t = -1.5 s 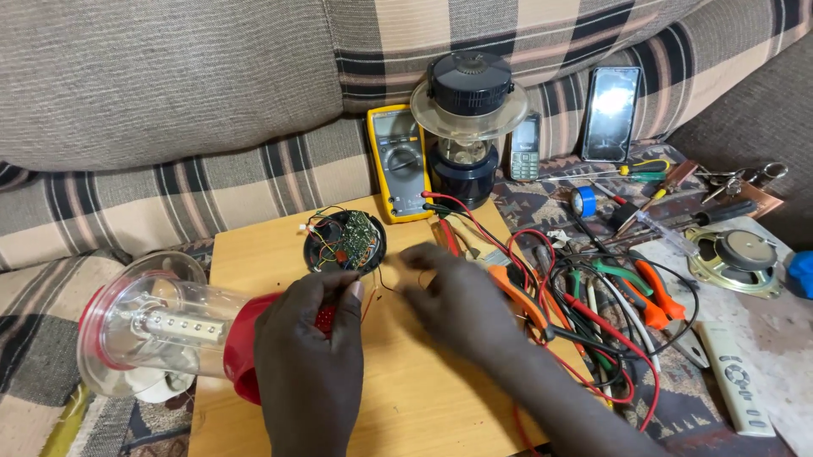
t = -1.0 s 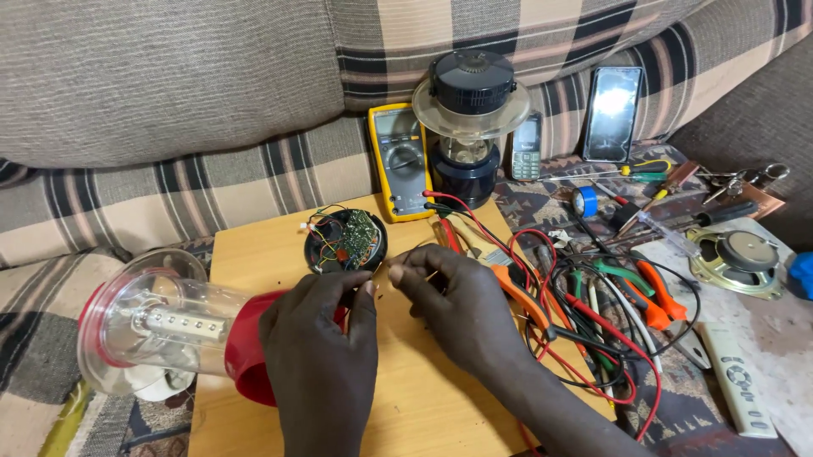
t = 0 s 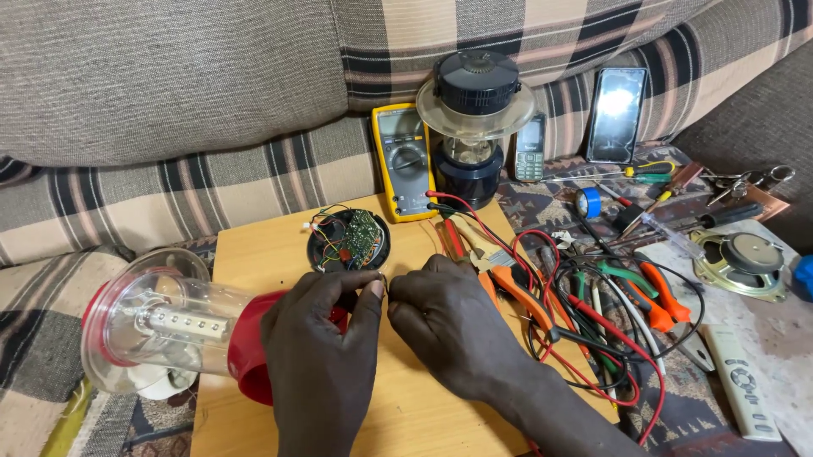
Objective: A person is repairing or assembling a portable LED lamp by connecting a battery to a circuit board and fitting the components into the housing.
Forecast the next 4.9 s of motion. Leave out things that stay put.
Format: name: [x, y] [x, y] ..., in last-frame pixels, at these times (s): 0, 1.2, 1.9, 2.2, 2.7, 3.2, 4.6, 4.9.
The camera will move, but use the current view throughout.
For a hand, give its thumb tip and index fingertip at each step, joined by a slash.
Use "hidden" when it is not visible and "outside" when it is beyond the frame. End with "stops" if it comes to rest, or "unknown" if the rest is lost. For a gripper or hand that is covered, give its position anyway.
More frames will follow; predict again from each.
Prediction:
left hand: [375, 285]/[379, 281] [380, 291]/[372, 288] [377, 292]/[376, 291] [382, 290]/[378, 292] [377, 299]/[377, 299] [378, 293]/[378, 291] [369, 300]/[378, 294] [374, 299]/[380, 298]
right hand: [397, 304]/[414, 327] [393, 283]/[393, 285] [403, 286]/[387, 276] [397, 288]/[392, 280] [395, 289]/[391, 283] [393, 293]/[389, 296] [389, 299]/[397, 297] [399, 290]/[396, 320]

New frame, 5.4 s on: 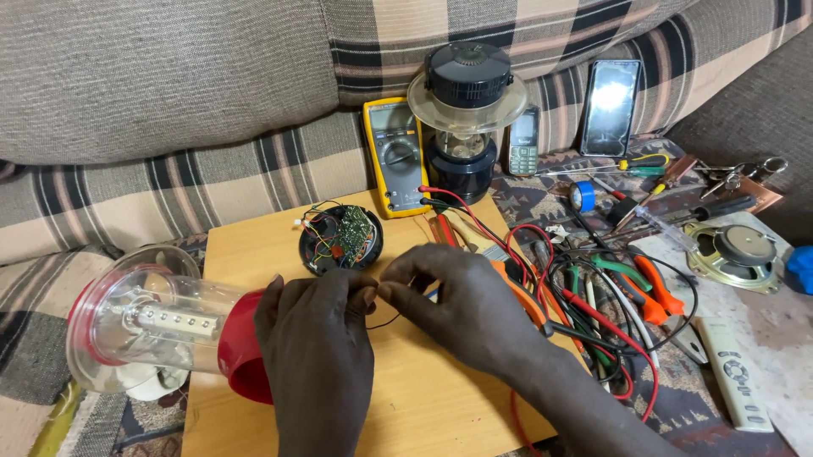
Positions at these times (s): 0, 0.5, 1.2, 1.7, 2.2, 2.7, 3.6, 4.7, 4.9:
left hand: [366, 292]/[368, 290] [365, 293]/[371, 291] [363, 292]/[370, 285] [368, 292]/[369, 287] [363, 296]/[367, 294] [371, 289]/[369, 288] [356, 304]/[370, 288] [365, 284]/[368, 285] [346, 272]/[355, 272]
right hand: [384, 289]/[387, 292] [399, 276]/[399, 295] [391, 267]/[381, 309] [389, 283]/[388, 297] [398, 281]/[386, 265] [395, 280]/[386, 294] [389, 299]/[388, 273] [423, 236]/[421, 233] [458, 231]/[451, 236]

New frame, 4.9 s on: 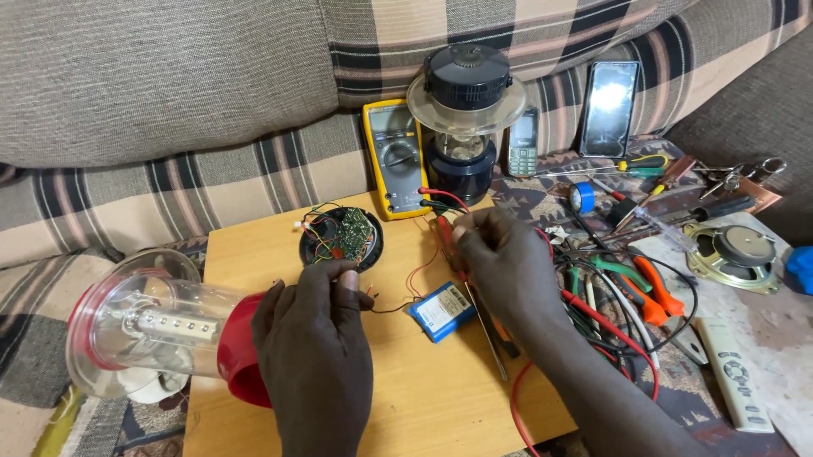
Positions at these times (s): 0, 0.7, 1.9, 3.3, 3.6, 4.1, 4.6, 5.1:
left hand: [346, 276]/[355, 275] [290, 272]/[301, 266] [360, 317]/[367, 319] [374, 290]/[382, 297] [374, 289]/[384, 294] [372, 288]/[382, 289] [379, 282]/[384, 290] [380, 288]/[387, 284]
right hand: [458, 234]/[451, 239] [424, 278]/[424, 260] [405, 259]/[402, 257] [406, 285]/[408, 288] [403, 285]/[407, 288] [400, 282]/[400, 284] stops

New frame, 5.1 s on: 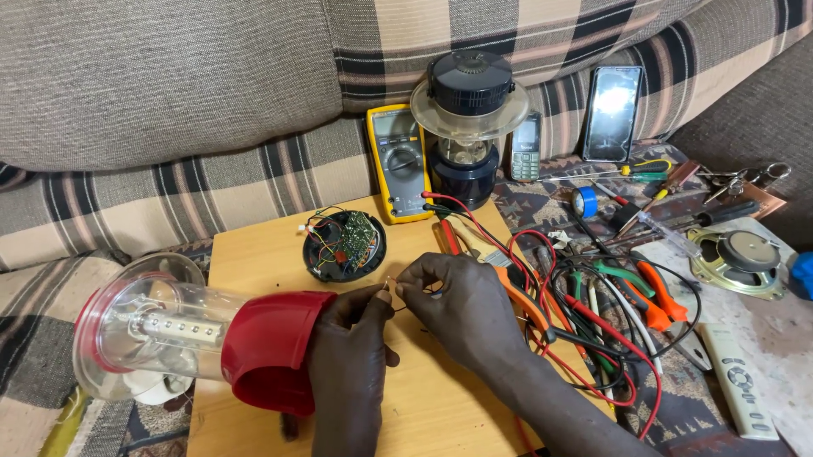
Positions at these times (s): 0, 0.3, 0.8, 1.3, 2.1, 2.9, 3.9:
right hand: [402, 282]/[402, 293] [403, 290]/[402, 291] [402, 294]/[403, 294] [396, 295]/[399, 294] [430, 250]/[427, 253] [392, 290]/[401, 303] [393, 298]/[407, 309]

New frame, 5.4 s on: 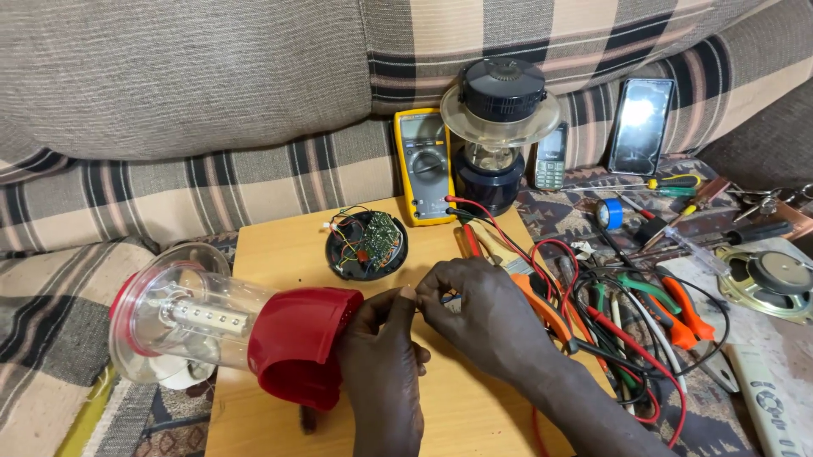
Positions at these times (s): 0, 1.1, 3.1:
left hand: [406, 286]/[413, 289] [382, 300]/[355, 303] unknown
right hand: [424, 294]/[424, 306] [452, 261]/[444, 252] [452, 267]/[444, 257]

